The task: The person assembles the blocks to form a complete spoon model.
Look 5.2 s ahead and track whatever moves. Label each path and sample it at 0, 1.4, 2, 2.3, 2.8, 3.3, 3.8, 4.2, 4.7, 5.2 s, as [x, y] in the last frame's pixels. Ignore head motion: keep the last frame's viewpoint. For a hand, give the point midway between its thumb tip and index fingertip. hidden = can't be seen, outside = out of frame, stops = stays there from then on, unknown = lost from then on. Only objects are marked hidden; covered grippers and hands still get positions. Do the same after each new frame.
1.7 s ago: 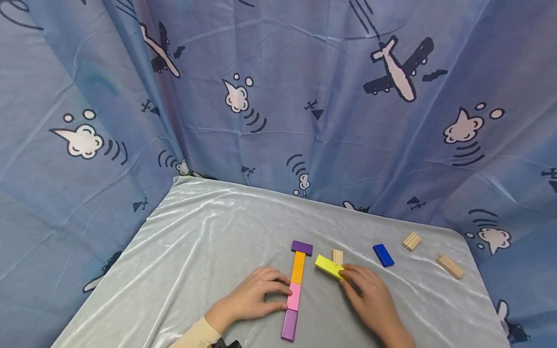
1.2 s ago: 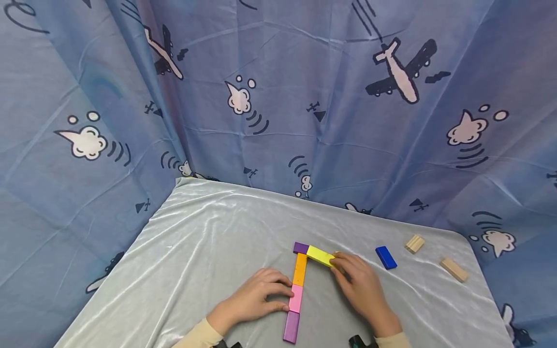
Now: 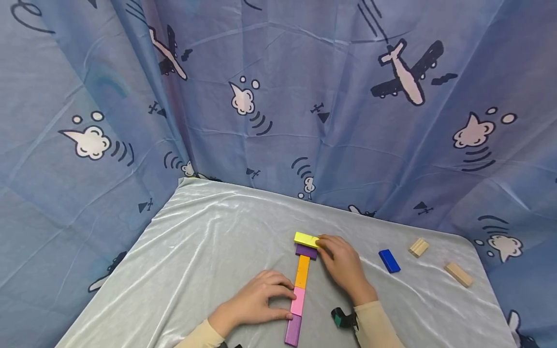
short striped wooden block: [341, 264] [341, 264] [341, 264] [341, 264] [341, 264] [343, 264] [342, 263] [340, 249] [332, 233] [326, 231]
right hand: [325, 246] [326, 246] [327, 245] [340, 246] [349, 254] [352, 267] [352, 268] [349, 253] [341, 238] [336, 235]

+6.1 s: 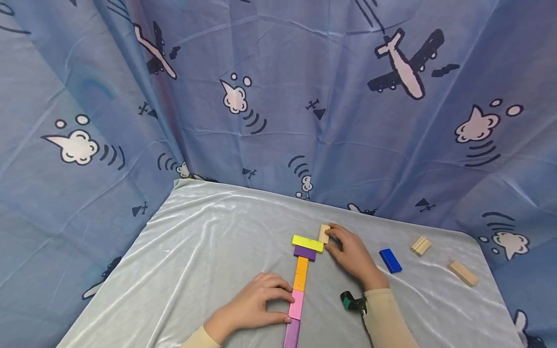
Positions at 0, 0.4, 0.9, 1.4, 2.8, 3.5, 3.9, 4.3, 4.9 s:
short striped wooden block: [421, 246] [421, 246] [421, 245] [421, 245] [386, 218] [319, 215] [302, 219] [297, 225] [296, 226]
right hand: [334, 238] [347, 231] [401, 225] [424, 239] [391, 218] [324, 217] [308, 221] [303, 225] [301, 228]

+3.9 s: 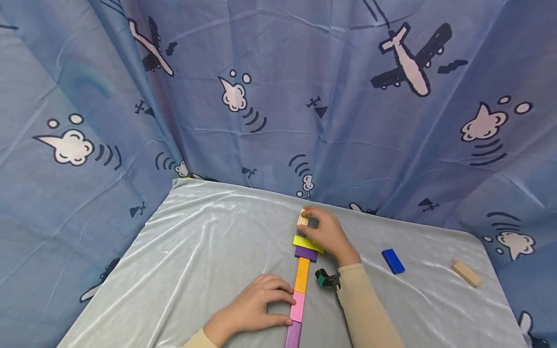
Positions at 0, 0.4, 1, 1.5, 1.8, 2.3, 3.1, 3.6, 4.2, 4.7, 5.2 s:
blue block: [393, 261] [393, 261] [393, 261] [393, 261] [393, 261] [393, 261] [394, 260] [394, 260] [376, 251] [341, 235] [316, 230]
right hand: [309, 221] [304, 225] [302, 228] [305, 225] [320, 224] [353, 230] [396, 255] [398, 258] [380, 248] [345, 236] [321, 231]

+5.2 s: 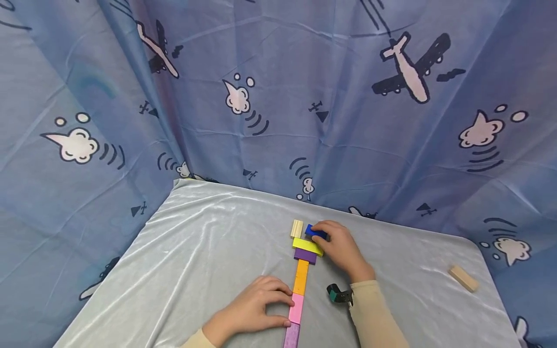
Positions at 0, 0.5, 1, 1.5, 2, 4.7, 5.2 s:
right hand: [320, 233] [315, 234] [314, 236] [316, 237] [334, 250] unknown

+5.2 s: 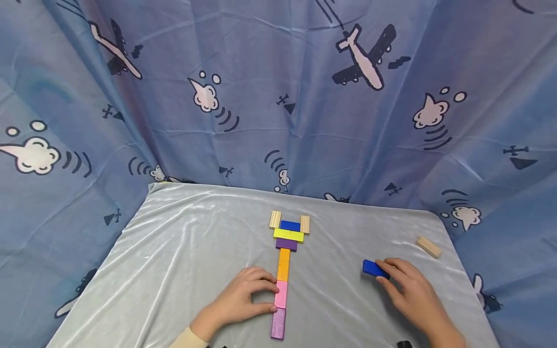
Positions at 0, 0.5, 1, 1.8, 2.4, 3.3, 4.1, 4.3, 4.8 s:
blue block: [376, 270] [334, 231] [303, 214] [290, 216] stops
right hand: [384, 270] [344, 232] [313, 215] [300, 215] [304, 216] [350, 210] [428, 232] [434, 242] [440, 249]

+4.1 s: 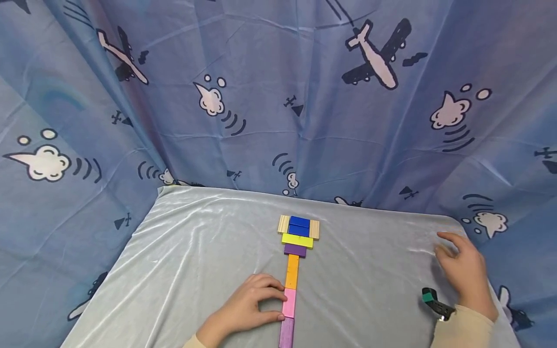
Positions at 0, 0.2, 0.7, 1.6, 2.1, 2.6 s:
long plain wooden block: [449, 255] [449, 254] [448, 255] [406, 223] [339, 207] [306, 210]
right hand: [447, 239] [454, 250] [461, 258] [417, 224] [349, 209] [316, 211]

